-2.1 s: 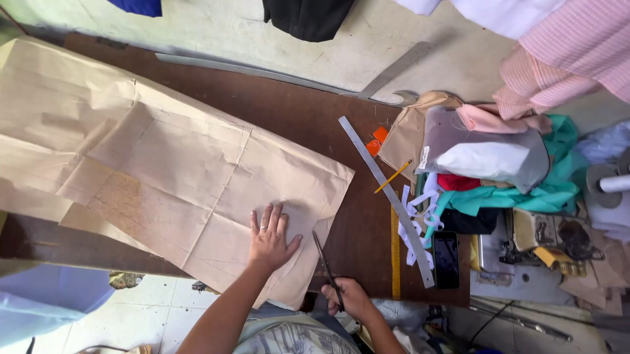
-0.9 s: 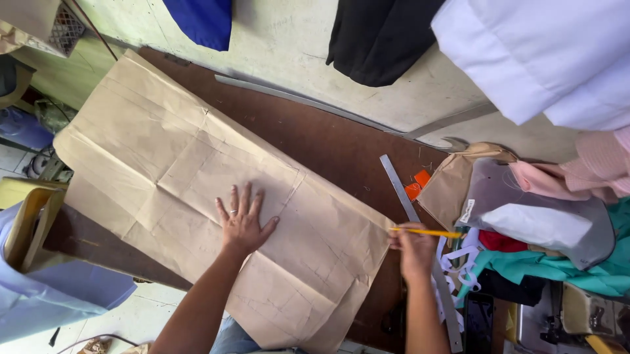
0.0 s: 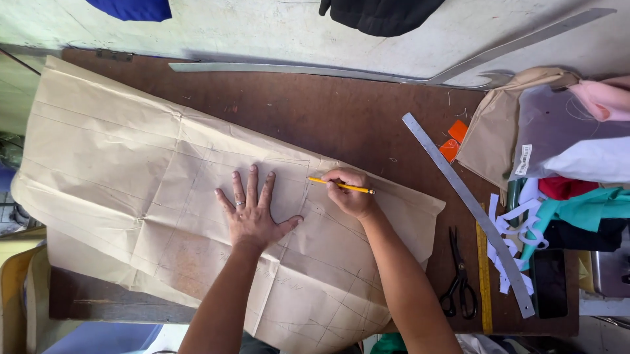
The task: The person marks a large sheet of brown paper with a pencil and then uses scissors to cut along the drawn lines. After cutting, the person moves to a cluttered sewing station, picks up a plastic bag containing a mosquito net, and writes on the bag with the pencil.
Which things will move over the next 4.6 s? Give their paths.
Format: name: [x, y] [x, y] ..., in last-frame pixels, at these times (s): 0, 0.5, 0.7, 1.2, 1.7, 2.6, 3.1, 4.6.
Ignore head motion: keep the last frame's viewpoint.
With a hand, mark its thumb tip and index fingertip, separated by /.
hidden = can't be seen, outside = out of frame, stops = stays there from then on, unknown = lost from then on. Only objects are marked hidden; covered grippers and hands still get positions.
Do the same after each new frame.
large brown paper sheet: [212, 202] [212, 202] [212, 202] [212, 202] [212, 202] [212, 202] [212, 202] [202, 218]
black scissors: [459, 277] [459, 277] [459, 277] [459, 277] [459, 277] [459, 277] [459, 277] [412, 313]
yellow pencil: [341, 185] [341, 186] [340, 187] [341, 191] [343, 191] [345, 190] [347, 190] [481, 216]
left hand: [301, 221]/[272, 173] [302, 220]/[272, 173] [300, 220]/[272, 173] [300, 221]/[272, 173] [301, 219]/[273, 172] [300, 219]/[274, 171] [300, 219]/[273, 172] [376, 307]/[354, 272]
right hand: [328, 181]/[324, 179] [328, 181]/[323, 182] [328, 181]/[324, 183] [328, 186]/[325, 190] [329, 186]/[326, 191] [329, 190]/[328, 195] [331, 192]/[330, 197] [410, 346]/[440, 347]

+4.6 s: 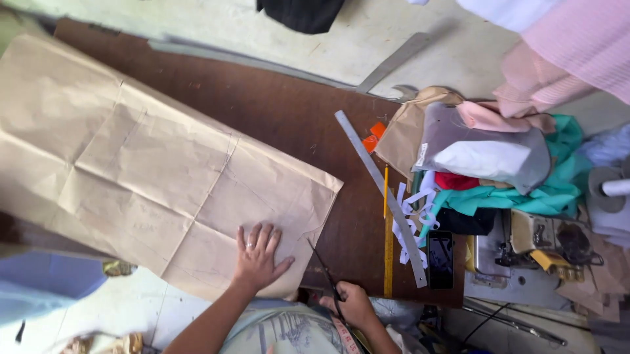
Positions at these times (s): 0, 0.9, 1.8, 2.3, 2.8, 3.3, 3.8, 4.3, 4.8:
large brown paper sheet: [153, 162] [145, 183] [145, 185] [142, 184] [143, 183] [143, 180] [142, 182] [140, 191] [144, 196]
black scissors: [330, 277] [316, 271] [315, 267] [306, 257] [303, 258] [304, 258] [304, 256] [310, 289] [307, 260]
left hand: [293, 259]/[280, 229] [298, 255]/[279, 217] [299, 254]/[274, 216] [297, 255]/[273, 216] [295, 255]/[272, 217] [295, 256]/[273, 217] [295, 256]/[274, 216] [283, 270]/[272, 238] [274, 262]/[273, 258]
right hand: [320, 299]/[344, 300] [310, 283]/[326, 292] [311, 282]/[325, 291] [301, 269]/[314, 283] [298, 273]/[310, 286] [299, 274]/[311, 286] [298, 270]/[309, 283] [314, 313]/[338, 314] [312, 274]/[329, 281]

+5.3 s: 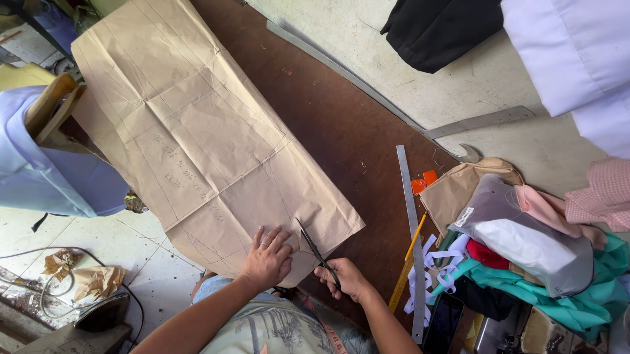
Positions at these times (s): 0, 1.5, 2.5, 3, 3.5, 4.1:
black scissors: [318, 255] [308, 236] [303, 230] [297, 228] [295, 229] [292, 231]
left hand: [290, 259]/[289, 252] [288, 257]/[288, 254] [276, 254]/[276, 250] [264, 252]/[261, 250] [258, 249]/[260, 247] [262, 253]/[262, 247]
right hand: [312, 267]/[324, 281] [301, 246]/[316, 258] [297, 244]/[304, 254] [298, 231]/[300, 254] [291, 237]/[297, 254] [280, 244]/[292, 257]

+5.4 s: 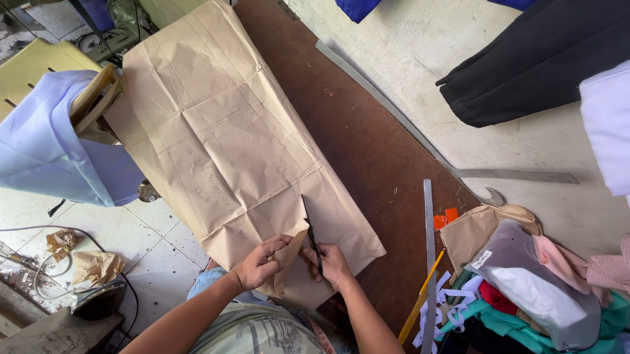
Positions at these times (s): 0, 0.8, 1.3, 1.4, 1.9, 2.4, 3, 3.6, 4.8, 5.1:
black scissors: [313, 238] [303, 234] [293, 227] [290, 227] [280, 224] [276, 217] [271, 209] [275, 199] [286, 190] [335, 208]
left hand: [281, 264]/[292, 257] [252, 217]/[262, 206] [243, 199]/[251, 198] [229, 185]/[244, 177] [223, 179]/[228, 178] [217, 175]/[227, 175] [215, 171]/[229, 175] [217, 169]/[223, 169] [225, 152]/[243, 163] [244, 175]/[247, 161]
right hand: [304, 247]/[309, 262] [290, 242]/[296, 258] [276, 237]/[280, 252] [276, 238]/[280, 253] [264, 230]/[262, 245] [260, 218]/[255, 234] [259, 207]/[252, 224] [261, 199]/[254, 217] [270, 191]/[265, 209] [324, 223]/[339, 224]

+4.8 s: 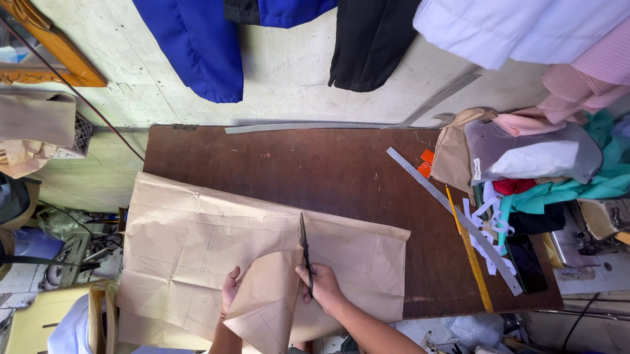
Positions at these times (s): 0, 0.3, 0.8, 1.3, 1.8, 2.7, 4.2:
large brown paper sheet: [248, 264] [249, 265] [264, 254] [283, 273] [293, 291] [294, 287] [288, 284]
black scissors: [305, 254] [351, 232] [414, 258] [421, 268] [430, 280] [407, 258] [393, 256]
left hand: [238, 267]/[257, 261] [267, 272]/[259, 259] [341, 264]/[307, 240] [362, 293]/[347, 264] [376, 278]/[344, 264] [378, 282]/[363, 257] [376, 280]/[363, 255]
right hand: [296, 266]/[303, 282] [353, 250]/[364, 241] [423, 268]/[431, 251] unknown

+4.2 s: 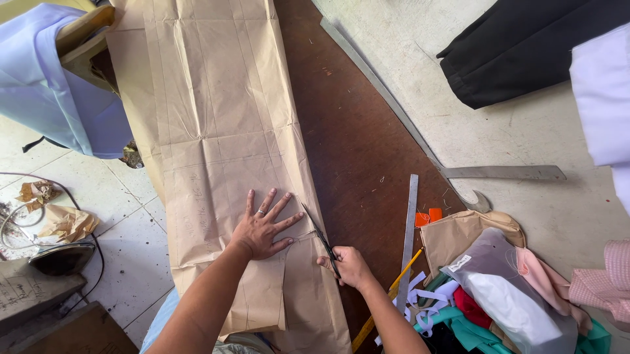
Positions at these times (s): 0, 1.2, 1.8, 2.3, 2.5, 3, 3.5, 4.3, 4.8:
large brown paper sheet: [231, 165] [228, 164] [226, 161] [228, 154] [229, 154] [228, 151] [226, 148] stops
black scissors: [324, 242] [316, 231] [306, 219] [303, 215] [299, 207] [299, 204] [294, 193] [288, 181] [284, 173]
left hand: [293, 240]/[305, 214] [292, 241]/[304, 214] [289, 240]/[301, 212] [289, 239]/[297, 210] [288, 239]/[294, 208] [288, 239]/[293, 208] [288, 239]/[290, 209] [289, 235]/[288, 202] [286, 232]/[285, 209]
right hand: [315, 259]/[330, 269] [305, 246]/[319, 258] [295, 236]/[309, 249] [294, 229]/[305, 244] [289, 222]/[299, 237] [289, 218]/[300, 233] [283, 208]/[294, 222] [278, 196]/[295, 211] [274, 188]/[288, 202]

